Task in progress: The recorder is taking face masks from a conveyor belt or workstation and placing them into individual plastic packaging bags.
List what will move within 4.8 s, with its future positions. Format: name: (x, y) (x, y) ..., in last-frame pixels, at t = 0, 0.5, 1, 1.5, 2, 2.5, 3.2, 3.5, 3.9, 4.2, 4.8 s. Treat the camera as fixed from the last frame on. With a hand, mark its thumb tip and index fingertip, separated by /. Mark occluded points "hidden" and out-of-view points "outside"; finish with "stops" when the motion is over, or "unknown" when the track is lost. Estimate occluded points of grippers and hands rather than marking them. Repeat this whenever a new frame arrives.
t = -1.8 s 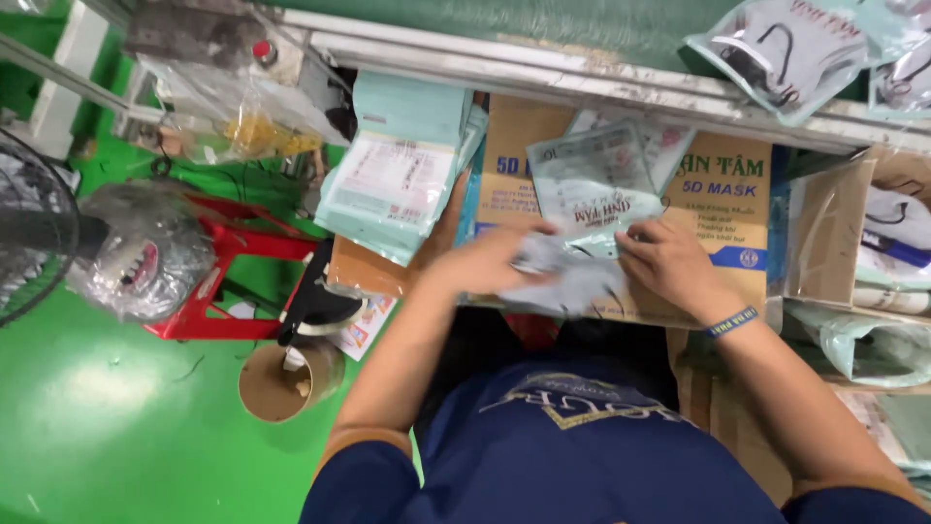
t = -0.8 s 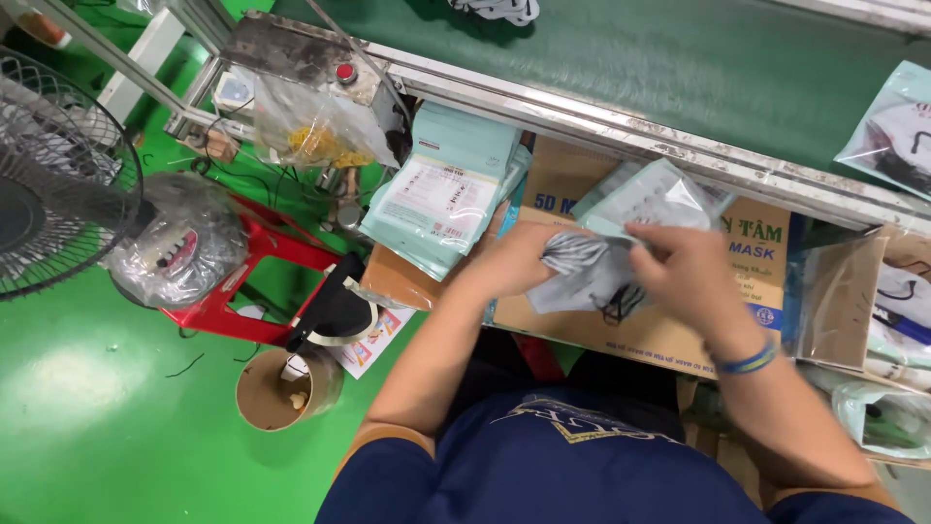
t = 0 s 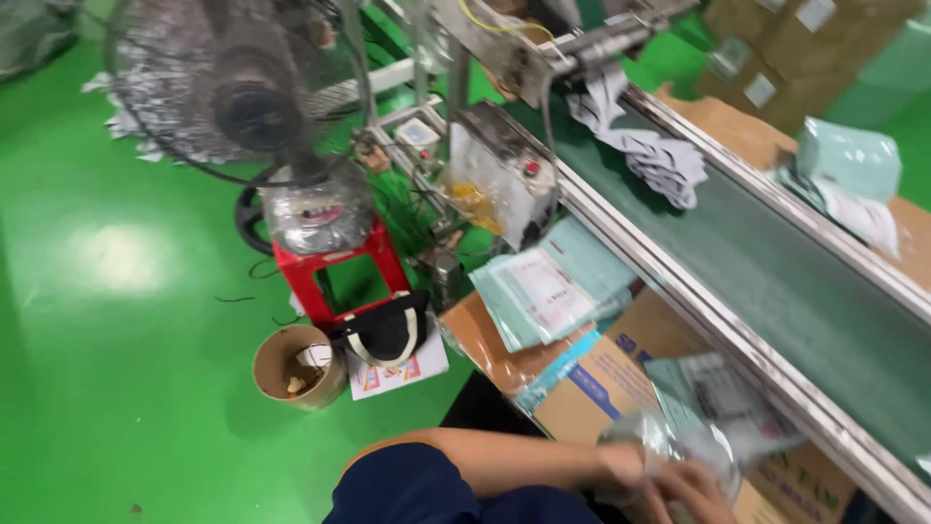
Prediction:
stack of grey face masks: (666, 458) (736, 446) (818, 431) (913, 413) outside stops
mint plastic mask bag: (675, 454) (679, 462) (684, 473) outside outside stops
stack of grey face masks: (665, 164) (665, 164) (665, 164) (665, 164) (661, 155) (766, 336) (642, 408) (630, 415) (664, 419) (619, 425) (615, 466)
mint plastic mask bag: (727, 405) (727, 405) (727, 405) (727, 405) (727, 405) (727, 405) (727, 405) (727, 405) (727, 405) (723, 390) (687, 367)
left hand: (667, 455)/(673, 460) (660, 448)/(694, 427) (675, 481)/(691, 472) (706, 289)/(717, 249) (673, 172)/(680, 159) (767, 354)/(761, 285) (601, 428)/(643, 370) (585, 413)/(608, 382) (625, 444)/(642, 396) (593, 422)/(612, 398) (603, 465)/(630, 442)

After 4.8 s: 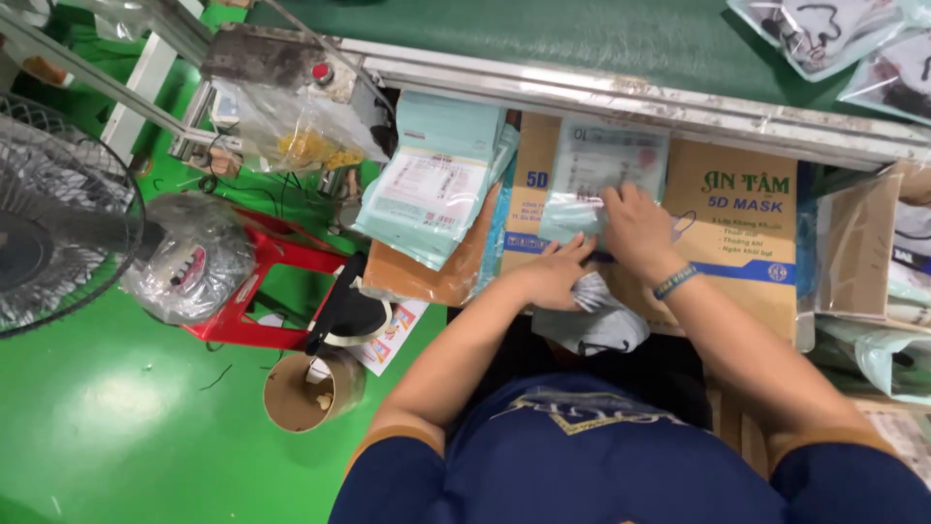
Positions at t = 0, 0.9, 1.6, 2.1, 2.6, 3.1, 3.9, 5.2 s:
stack of grey face masks: (592, 317) (597, 229) (645, 372) (657, 383) (731, 74) (703, 58) stops
mint plastic mask bag: (604, 182) (672, 216) (644, 360) (658, 375) (720, 59) (691, 53) stops
stack of grey face masks: outside outside outside outside outside outside (632, 246) (596, 280)
left hand: (589, 312)/(602, 273) (589, 236)/(594, 213) (627, 354)/(625, 340) (614, 337)/(614, 322) (628, 1)/outside outside (600, 286)/(620, 176) (584, 296)/(581, 233)
right hand: (614, 220)/(606, 199) (593, 244)/(600, 197) (642, 345)/(629, 323) (664, 332)/(656, 322) (869, 272)/(848, 264) (742, 243)/(737, 239) (613, 273)/(632, 219) (603, 310)/(612, 249)

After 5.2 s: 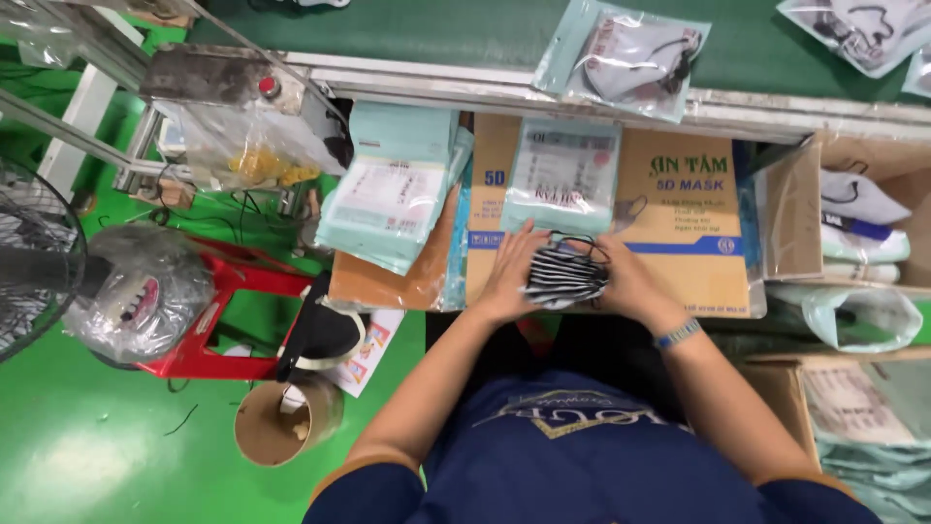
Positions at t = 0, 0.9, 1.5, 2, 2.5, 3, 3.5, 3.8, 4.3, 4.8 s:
stack of grey face masks: (566, 272) (630, 242) (557, 292) (561, 292) (521, 237) (573, 265) (619, 345) (614, 349) (690, 117) (684, 58)
mint plastic mask bag: (563, 175) (563, 175) (561, 172) (570, 176) (625, 168) (563, 266) (615, 331) (614, 339) (698, 88) (687, 59)
left hand: (557, 290)/(547, 230) (564, 314)/(558, 225) (552, 295)/(554, 228) (561, 293)/(567, 238) (515, 228)/(507, 215) (531, 295)/(555, 273) (596, 331)/(591, 284) (583, 334)/(584, 318) (512, 178)/(501, 135) outside
right hand: (576, 301)/(578, 242) (601, 272)/(604, 240) (567, 232)/(572, 231) (566, 194)/(550, 181) (549, 222)/(548, 196) (520, 364)/(501, 350) (631, 317)/(623, 306) (647, 329)/(630, 311) (717, 144)/(722, 130) (728, 205)/(737, 181)

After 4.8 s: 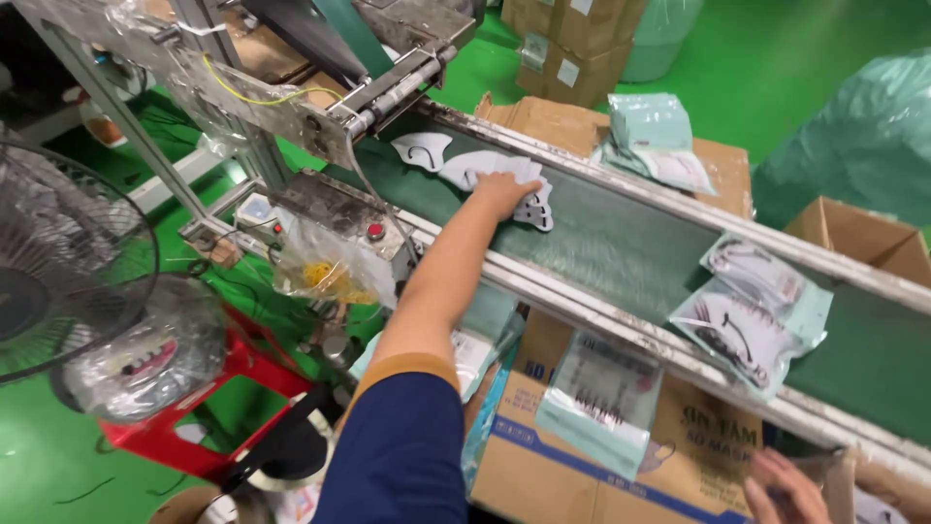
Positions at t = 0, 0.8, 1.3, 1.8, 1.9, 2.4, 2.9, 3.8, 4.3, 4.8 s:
stack of grey face masks: (502, 185) (657, 429) outside (578, 515) (579, 502) (581, 513) outside (587, 497) (565, 493) (598, 492)
left hand: (516, 203)/(541, 180) (595, 477)/(593, 382) (547, 489)/(554, 452) (541, 516)/(556, 453) (538, 495)/(547, 469) (529, 508)/(552, 436) outside/(566, 458) (551, 502)/(557, 471) (549, 517)/(562, 440) outside/(574, 450)
right hand: (746, 480)/(757, 459) (619, 458)/(631, 431) (564, 522)/(587, 452) outside/(578, 469) (588, 520)/(591, 477) outside/(577, 473) outside/(587, 489) (692, 500)/(691, 465) (563, 512)/(566, 474) (575, 516)/(569, 487)

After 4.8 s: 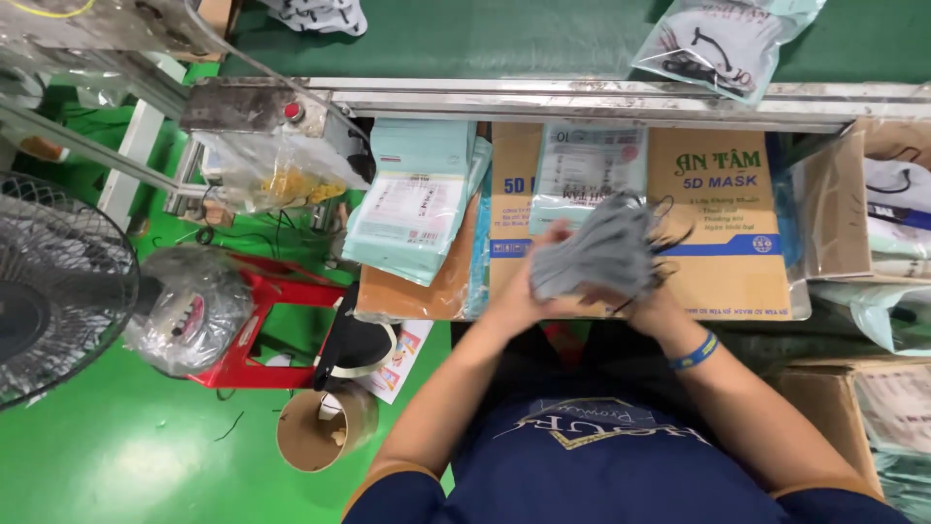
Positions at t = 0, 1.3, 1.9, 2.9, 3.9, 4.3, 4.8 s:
stack of grey face masks: (599, 255) (567, 257) (644, 295) (641, 360) (770, 36) stops
mint plastic mask bag: (589, 175) (664, 180) (628, 301) (646, 347) (775, 30) stops
stack of grey face masks: (317, 15) (317, 15) (317, 15) (317, 15) outside outside (587, 208)
left hand: (577, 309)/(564, 227) (560, 249)/(565, 227) (610, 316)/(625, 326) (623, 347)/(616, 337) (429, 17)/outside outside (561, 248)/(555, 131)
right hand: (597, 290)/(585, 269) (596, 240)/(590, 214) (602, 373)/(571, 331) (639, 348)/(636, 333) unknown

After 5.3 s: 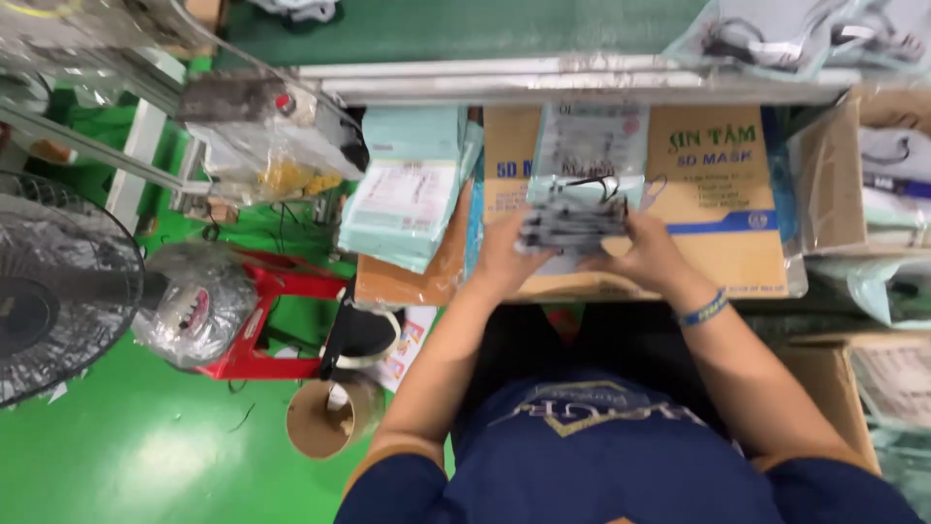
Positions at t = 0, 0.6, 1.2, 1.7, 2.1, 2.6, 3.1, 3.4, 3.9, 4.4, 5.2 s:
stack of grey face masks: (573, 223) (583, 265) (626, 232) (568, 254) (560, 277) (503, 230) (560, 210) (640, 294) (638, 343) (746, 194) outside
mint plastic mask bag: (589, 153) (589, 153) (589, 153) (586, 151) (580, 157) (600, 194) (576, 208) (646, 291) (637, 329) (748, 167) outside
stack of grey face masks: (298, 7) (298, 7) (298, 7) (298, 7) (298, 7) (298, 7) (298, 7) (298, 7) (298, 7) (298, 7) outside
left hand: (560, 250)/(551, 214) (575, 294)/(553, 219) (576, 296)/(563, 214) (550, 260)/(558, 210) (562, 273)/(569, 219) (499, 240)/(504, 217) (520, 233)/(534, 231) (561, 337)/(572, 329) (607, 318)/(603, 288) (586, 177)/(580, 142) outside
right hand: (580, 265)/(589, 210) (579, 289)/(587, 235) (602, 271)/(595, 255) (587, 206)/(586, 196) (569, 199)/(573, 192) (566, 199)/(567, 193) (551, 260)/(556, 214) (565, 350)/(563, 314) (642, 319)/(637, 307) (798, 162)/(802, 180) (707, 195)/(705, 182)

